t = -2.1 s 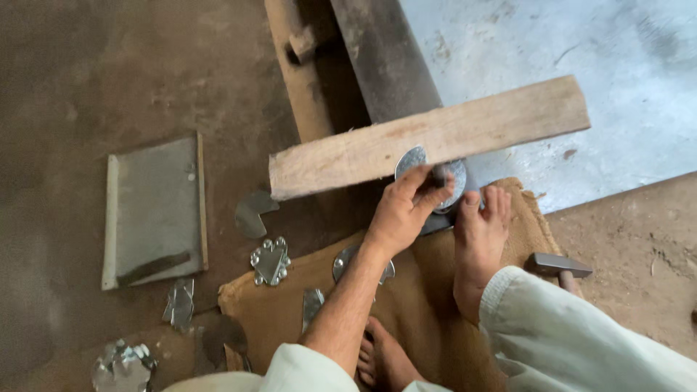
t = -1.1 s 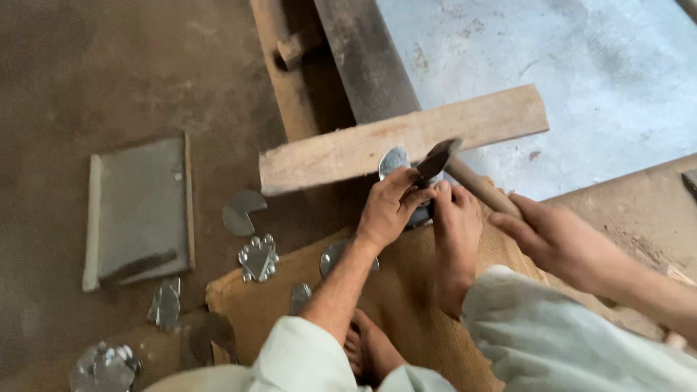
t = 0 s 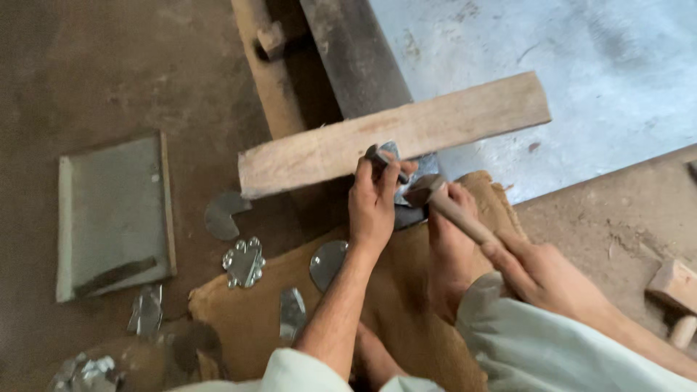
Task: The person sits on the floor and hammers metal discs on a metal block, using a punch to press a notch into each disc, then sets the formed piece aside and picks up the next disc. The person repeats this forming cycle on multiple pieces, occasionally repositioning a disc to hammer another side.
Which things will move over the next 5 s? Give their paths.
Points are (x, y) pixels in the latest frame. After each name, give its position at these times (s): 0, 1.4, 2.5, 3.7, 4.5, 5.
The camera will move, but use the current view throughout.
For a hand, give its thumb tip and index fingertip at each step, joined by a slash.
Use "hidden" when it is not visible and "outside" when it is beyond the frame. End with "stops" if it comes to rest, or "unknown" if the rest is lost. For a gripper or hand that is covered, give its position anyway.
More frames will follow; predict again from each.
wooden-handled hammer: (446, 205) (465, 191) (463, 215) hidden hidden (513, 252)
steel punch: (386, 162) (417, 187) (387, 165) (375, 239) (312, 263) (215, 225)
notched metal disc: (412, 172) (412, 172) (412, 172) (418, 200) (330, 274) (326, 266)
small steel bearing ring: hidden hidden hidden (410, 194) (410, 194) (424, 192)
left hand: (394, 168)/(392, 162) (426, 194)/(428, 182) (396, 167)/(398, 161) (377, 220)/(386, 211) (329, 265)/(318, 262) (235, 221)/(202, 228)
right hand: (493, 250)/(491, 249) (529, 255)/(534, 271) (492, 259)/(500, 267) (456, 230)/(458, 212) (422, 227)/(421, 209) (421, 204)/(424, 190)

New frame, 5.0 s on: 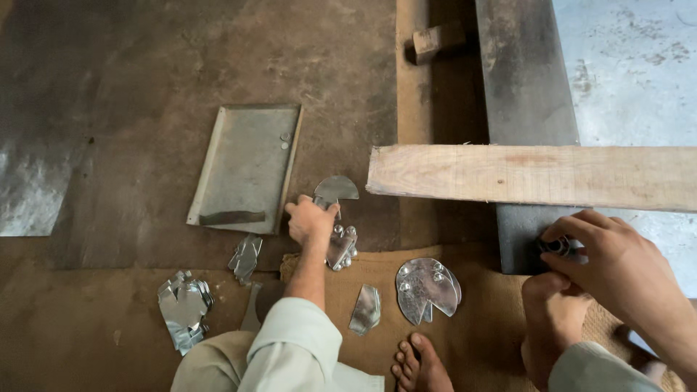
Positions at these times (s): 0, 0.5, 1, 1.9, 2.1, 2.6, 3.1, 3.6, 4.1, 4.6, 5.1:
steel punch: (320, 204) (322, 192) (276, 179) (523, 197) (509, 213) (514, 225) (505, 205) (498, 211) (510, 231) (476, 219) (472, 219)
notched metal disc: (337, 191) (339, 192) (308, 181) (570, 204) (563, 203) (558, 208) (574, 185) (586, 197) (593, 191) (547, 206) (542, 211)
left hand: (338, 205)/(308, 203) (343, 205)/(319, 176) (300, 179)/(283, 166) (539, 201)/(541, 184) (519, 208)/(525, 177) (510, 210)/(520, 187) (535, 188)/(518, 163) (543, 225)/(534, 212) (534, 258)/(525, 203) (515, 221)/(500, 224) (511, 225)/(485, 224)
right hand: (547, 258)/(555, 243) (546, 259)/(557, 245) (542, 257)/(554, 230) (594, 219)/(595, 197) (591, 218)/(596, 190) (591, 228)/(579, 187) (606, 203)/(615, 174) (619, 214)/(607, 214) (612, 214)/(605, 210) (560, 221)/(574, 227) (555, 229)/(568, 235)

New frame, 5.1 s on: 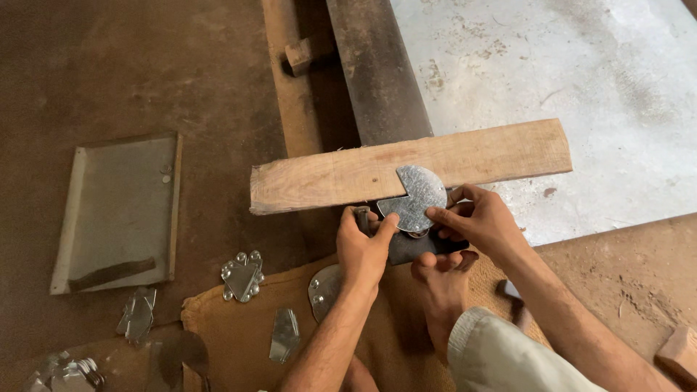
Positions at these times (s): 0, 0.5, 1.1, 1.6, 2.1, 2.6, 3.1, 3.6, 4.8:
wooden-handled hammer: (516, 298) (516, 298) (516, 298) (516, 298) outside (696, 177) outside hidden (488, 220)
steel punch: (363, 218) (366, 219) (422, 200) (415, 188) (422, 195) (413, 189) (414, 195) (422, 204) (415, 200)
left hand: (396, 216)/(376, 220) (388, 208)/(368, 214) (433, 213)/(424, 197) (428, 202)/(421, 190) (429, 212)/(428, 197) (424, 207)/(421, 194) (427, 213)/(422, 200) (430, 219)/(425, 204) (426, 210)/(422, 193)
right hand: (431, 212)/(445, 214) (431, 216)/(447, 216) (489, 227)/(515, 216) (444, 212)/(448, 198) (453, 217)/(461, 220) (642, 328)/(622, 335) (453, 218)/(457, 229) (472, 230)/(471, 242) (549, 308)/(556, 322)

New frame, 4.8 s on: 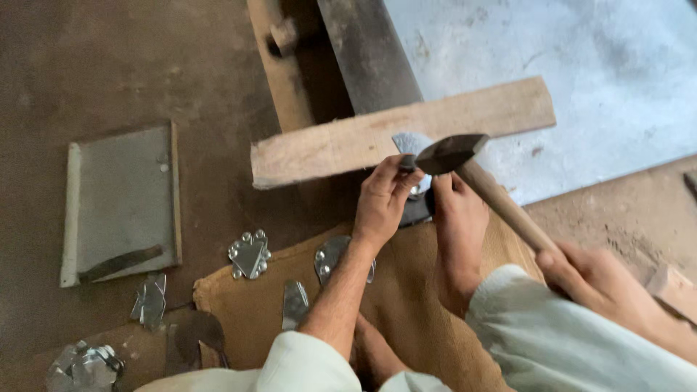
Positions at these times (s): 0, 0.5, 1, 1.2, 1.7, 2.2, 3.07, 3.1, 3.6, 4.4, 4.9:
wooden-handled hammer: (479, 181) (618, 223) (489, 186) (479, 192) (520, 206) (535, 268) stops
steel punch: (408, 164) (414, 168) (394, 156) (414, 179) (410, 167) (359, 198) (350, 145) (352, 140) (365, 178) (360, 193) (362, 194)
notched metal disc: (413, 156) (413, 156) (413, 156) (413, 156) (413, 156) (413, 156) (413, 149) (415, 147) (405, 140) (402, 166) (402, 168)
left hand: (419, 172)/(415, 157) (423, 179)/(418, 164) (407, 166)/(404, 156) (423, 180)/(415, 166) (419, 179)/(415, 167) (380, 181)/(380, 194) (377, 144)/(370, 144) (378, 140)/(371, 139) (397, 168)/(391, 175) (394, 185)/(374, 189) (395, 186)/(373, 191)
right hand: (541, 256)/(548, 269) (575, 273)/(572, 281) (541, 262)/(544, 276) (553, 268)/(558, 273) (540, 266)/(542, 268) (445, 194)/(447, 187) (451, 164)/(447, 156) (450, 164)/(448, 158) (434, 164)/(447, 172) (429, 169)/(438, 175) (430, 171)/(441, 178)

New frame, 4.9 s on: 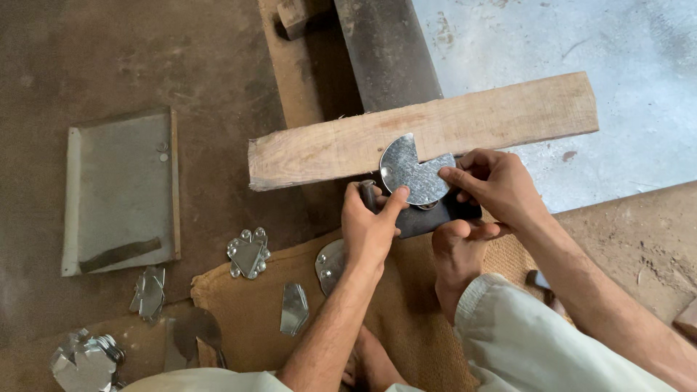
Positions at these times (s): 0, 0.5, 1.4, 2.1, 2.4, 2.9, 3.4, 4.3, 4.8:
wooden-handled hammer: (543, 286) (543, 286) (543, 286) outside (502, 155) (552, 132) (500, 207) (538, 193) (479, 190)
steel punch: (369, 195) (408, 154) (426, 164) (424, 164) (426, 166) (415, 161) (399, 154) (421, 165) (409, 154)
notched metal disc: (414, 172) (431, 181) (420, 186) stops
left hand: (406, 189)/(382, 193) (417, 168)/(422, 156) (440, 179)/(433, 164) (440, 177)/(435, 159) (443, 180)/(436, 161) (435, 173)/(426, 154) (408, 157)/(410, 151) (440, 180)/(435, 160) (418, 159)/(417, 149)
right hand: (445, 173)/(457, 180) (447, 176)/(457, 183) (464, 177)/(467, 169) (483, 179)/(477, 185) (550, 252)/(548, 266) (480, 184)/(474, 200) (532, 277)/(541, 290) (572, 276)/(568, 284) (536, 265)/(538, 287)

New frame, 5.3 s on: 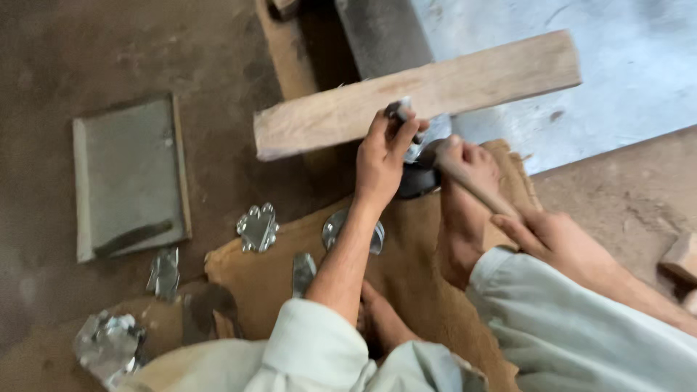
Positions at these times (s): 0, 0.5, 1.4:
wooden-handled hammer: (455, 172) (581, 174) (531, 238)
steel punch: (402, 119) (388, 114) (399, 92)
notched metal disc: (425, 133) (421, 133) (432, 97)
left hand: (415, 120)/(413, 114) (414, 113)/(406, 113) (419, 85)/(400, 89)
right hand: (512, 227)/(515, 227) (523, 237)/(525, 230) (439, 108)/(460, 104)

